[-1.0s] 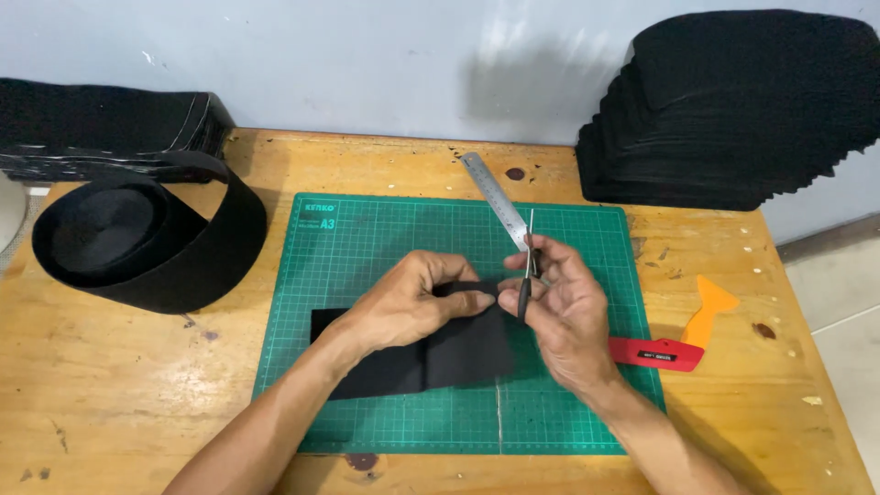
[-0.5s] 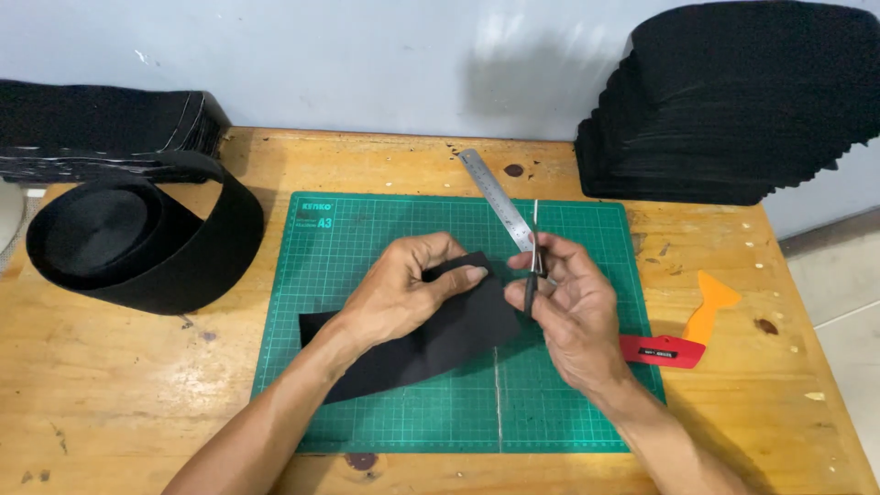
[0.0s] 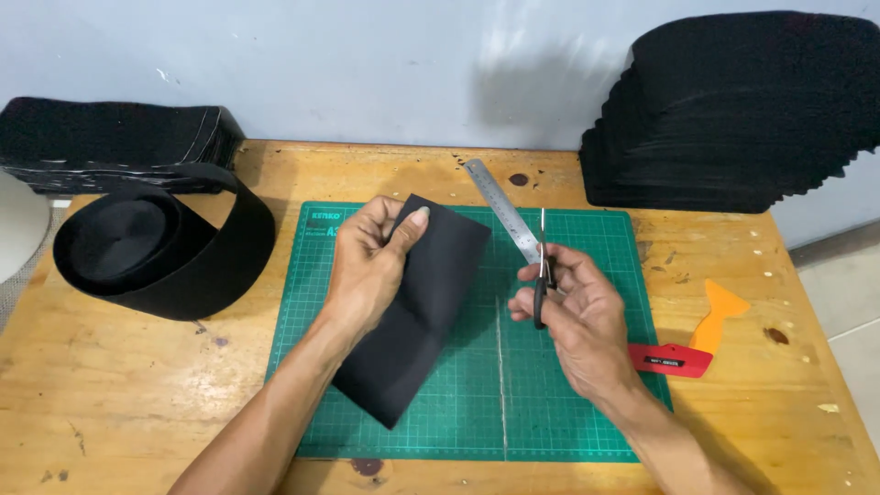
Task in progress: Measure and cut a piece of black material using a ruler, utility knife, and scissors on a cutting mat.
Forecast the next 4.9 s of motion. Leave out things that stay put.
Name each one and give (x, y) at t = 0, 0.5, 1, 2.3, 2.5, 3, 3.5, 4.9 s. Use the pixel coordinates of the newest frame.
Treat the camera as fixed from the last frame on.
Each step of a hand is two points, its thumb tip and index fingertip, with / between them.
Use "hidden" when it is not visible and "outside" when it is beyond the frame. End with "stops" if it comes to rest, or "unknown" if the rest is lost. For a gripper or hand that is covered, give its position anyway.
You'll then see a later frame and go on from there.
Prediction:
black rectangular fabric piece: (413, 308) (419, 313) (413, 310) (451, 271) (435, 249) (440, 250) (436, 260) (454, 336)
black-handled scissors: (542, 274) (531, 282) (535, 277) (537, 279) (537, 283) (539, 287) (498, 317) hidden
left hand: (422, 213)/(420, 222) (432, 221)/(430, 227) (428, 214)/(421, 230) (465, 262)/(445, 270) (456, 259)/(440, 242) (456, 245)/(436, 243) (399, 224)/(397, 207) (472, 287)/(483, 287)
right hand: (521, 295)/(542, 248) (517, 297)/(515, 257) (520, 303)/(512, 268) (517, 300)/(531, 262) (518, 301)/(519, 255) (510, 312)/(522, 253) (467, 344)/(513, 270) (563, 278)/(582, 229)

